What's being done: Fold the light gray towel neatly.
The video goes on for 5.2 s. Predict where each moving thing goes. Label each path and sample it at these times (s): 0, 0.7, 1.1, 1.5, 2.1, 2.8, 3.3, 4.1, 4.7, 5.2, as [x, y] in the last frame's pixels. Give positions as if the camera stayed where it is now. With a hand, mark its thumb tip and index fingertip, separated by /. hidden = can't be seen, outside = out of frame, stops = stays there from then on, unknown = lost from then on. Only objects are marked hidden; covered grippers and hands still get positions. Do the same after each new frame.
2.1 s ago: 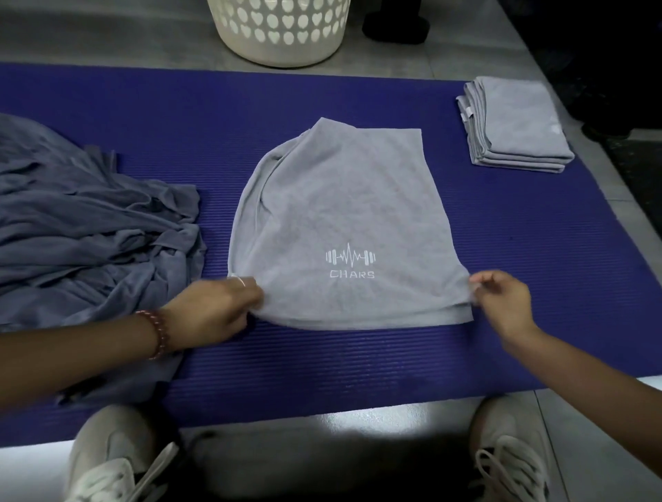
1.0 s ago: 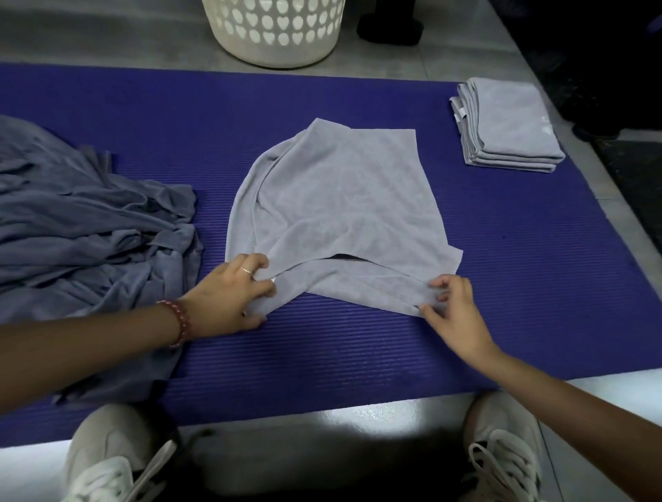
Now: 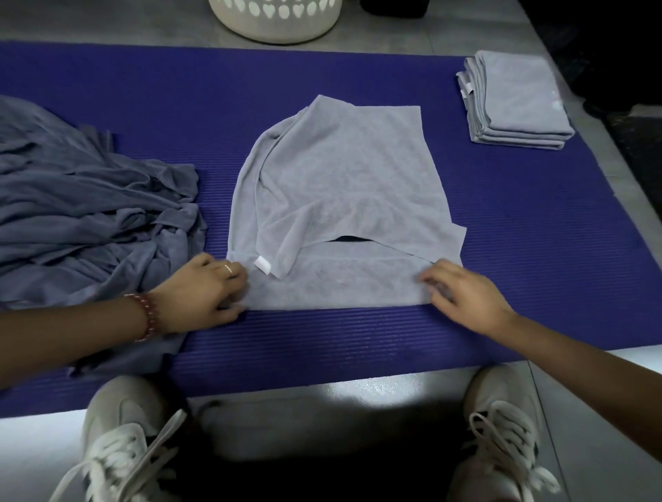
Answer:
light gray towel with logo: [343, 209] [341, 208] [342, 206] [346, 209] [343, 207] [342, 205] [341, 208] [318, 205] [359, 70] outside
left hand: [241, 308]/[232, 298] [282, 281]/[292, 251] [243, 240]/[254, 239] [229, 292]/[240, 279] [249, 299]/[261, 290] [226, 299]/[236, 292] [238, 321]/[241, 305] [412, 161]/[406, 157] outside outside
right hand: [431, 288]/[419, 276] [437, 246]/[443, 231] [480, 255]/[466, 234] [454, 287]/[449, 268] [465, 283]/[448, 268] [465, 274]/[449, 261] [455, 282]/[465, 261] [412, 172]/[413, 156] [378, 172]/[380, 166] outside

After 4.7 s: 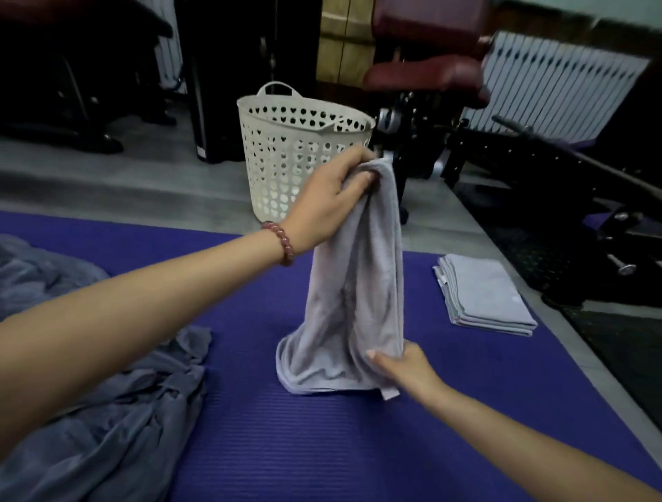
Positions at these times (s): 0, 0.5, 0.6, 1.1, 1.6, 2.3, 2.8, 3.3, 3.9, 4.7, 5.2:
light gray towel with logo: [354, 290] [341, 234] [338, 231] [367, 263] [389, 257] [340, 382] [340, 382] [339, 380] [326, 435] [325, 408] [330, 427]
left hand: [368, 172]/[377, 171] [241, 135]/[251, 130] [232, 108]/[240, 105] [251, 112]/[259, 108] [246, 236]/[259, 236] [209, 452]/[213, 447] [218, 446]/[211, 448] [228, 439]/[240, 402] [216, 451]/[204, 459] [284, 312]/[288, 303] [253, 346]/[271, 338]
right hand: [368, 356]/[370, 350] [472, 202]/[494, 219] [480, 198]/[498, 205] [477, 186]/[493, 170] [518, 293]/[490, 283] [467, 498]/[461, 480] [452, 483]/[466, 488] [450, 486]/[457, 450] [452, 487]/[442, 492] [388, 328]/[389, 318] [392, 363]/[382, 351]

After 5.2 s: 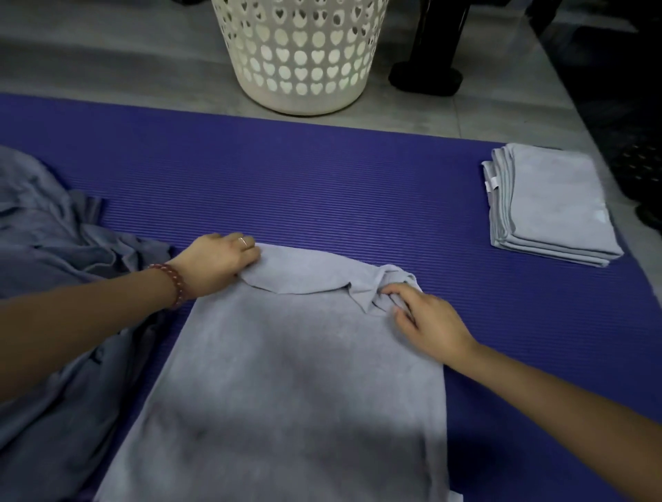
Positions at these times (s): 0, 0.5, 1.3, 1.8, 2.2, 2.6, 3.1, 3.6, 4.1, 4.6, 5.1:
light gray towel with logo: [305, 378] [319, 338] [318, 326] [322, 323] [320, 322] [317, 345] [314, 367] [310, 374] [329, 308] [335, 295] [322, 347]
left hand: [219, 274]/[240, 266] [245, 209]/[243, 207] [261, 225]/[262, 216] [242, 197]/[243, 194] [293, 268]/[305, 244] [294, 258]/[294, 223] [234, 360]/[206, 318] [187, 421]/[197, 367] [206, 279]/[215, 280] [244, 274]/[227, 282] [207, 350]/[190, 363]
right hand: [394, 308]/[384, 290] [454, 240]/[457, 225] [444, 254]/[457, 239] [447, 241]/[459, 242] [376, 273]/[377, 242] [389, 285]/[402, 251] [387, 438]/[435, 393] [416, 492]/[438, 460] [472, 354]/[454, 348] [421, 332]/[441, 320] [454, 382]/[460, 394]

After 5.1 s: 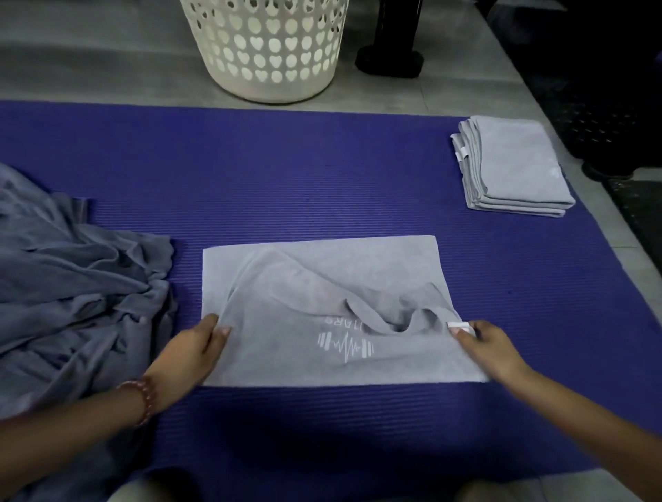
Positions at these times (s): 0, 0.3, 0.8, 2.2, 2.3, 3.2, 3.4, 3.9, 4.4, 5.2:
light gray towel with logo: [333, 313] [331, 317] [332, 307] [328, 303] [329, 303] [329, 308] [329, 306] [327, 308] [331, 311] [335, 284]
left hand: [226, 329]/[213, 342] [252, 284]/[239, 280] [220, 264]/[219, 268] [223, 262]/[198, 249] [231, 295]/[207, 268] [277, 292]/[276, 258] [266, 288]/[263, 249] [260, 355]/[269, 316] [337, 267]/[341, 240] [351, 211]/[377, 202]
right hand: [451, 327]/[457, 337] [425, 313]/[443, 286] [432, 255]/[432, 255] [430, 248]/[436, 256] [431, 264]/[445, 263] [369, 308]/[356, 271] [400, 286]/[401, 250] [425, 338]/[420, 305] [363, 375]/[352, 345] [374, 310]/[378, 309]

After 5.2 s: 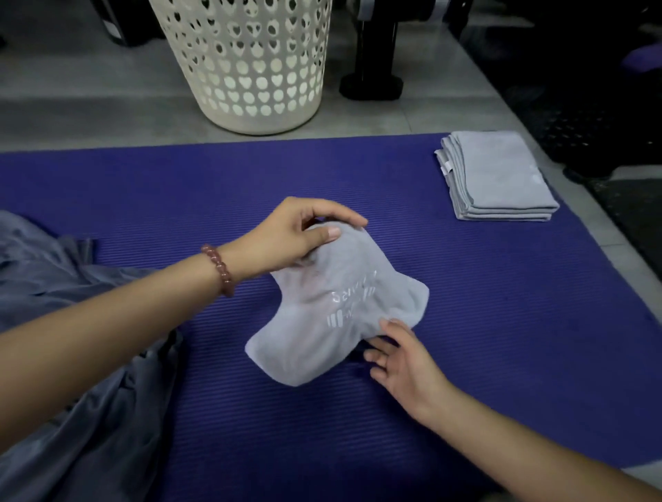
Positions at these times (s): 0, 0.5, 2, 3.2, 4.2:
light gray towel with logo: [333, 300] [325, 240] [361, 287] [358, 323] [356, 316]
left hand: [341, 230]/[365, 220] [282, 155]/[299, 134] [304, 308]/[296, 291] [321, 269]/[315, 268] [301, 264]/[300, 251]
right hand: [373, 323]/[377, 321] [398, 250]/[424, 200] [410, 309]/[419, 295] [414, 275]/[414, 269] [403, 263]/[405, 249]

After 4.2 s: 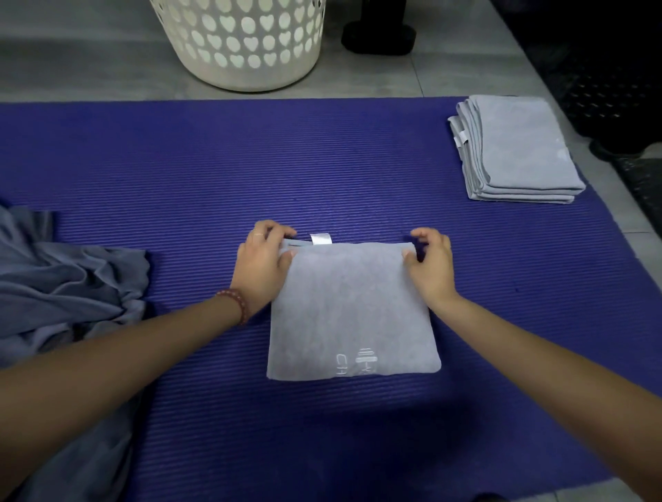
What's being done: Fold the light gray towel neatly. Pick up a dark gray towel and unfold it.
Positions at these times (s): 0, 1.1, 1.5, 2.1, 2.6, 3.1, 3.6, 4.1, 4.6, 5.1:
light gray towel with logo: [352, 308] [354, 311] [425, 180] [413, 300] [524, 170] [557, 120] [554, 124] [474, 114] stops
left hand: [292, 250]/[292, 234] [317, 301]/[325, 256] [318, 184]/[360, 204] [370, 305]/[371, 263] [447, 190]/[449, 138] [512, 138]/[494, 108] [496, 166]/[489, 132] [480, 168]/[485, 149] [76, 230]/[88, 231] outside
right hand: [407, 251]/[409, 235] [394, 263]/[384, 266] [423, 240]/[394, 203] [436, 301]/[439, 264] [539, 188]/[540, 144] [576, 152]/[580, 152] [585, 161]/[585, 156] [525, 159]/[510, 146] [196, 195]/[182, 204] [132, 268]/[117, 277]

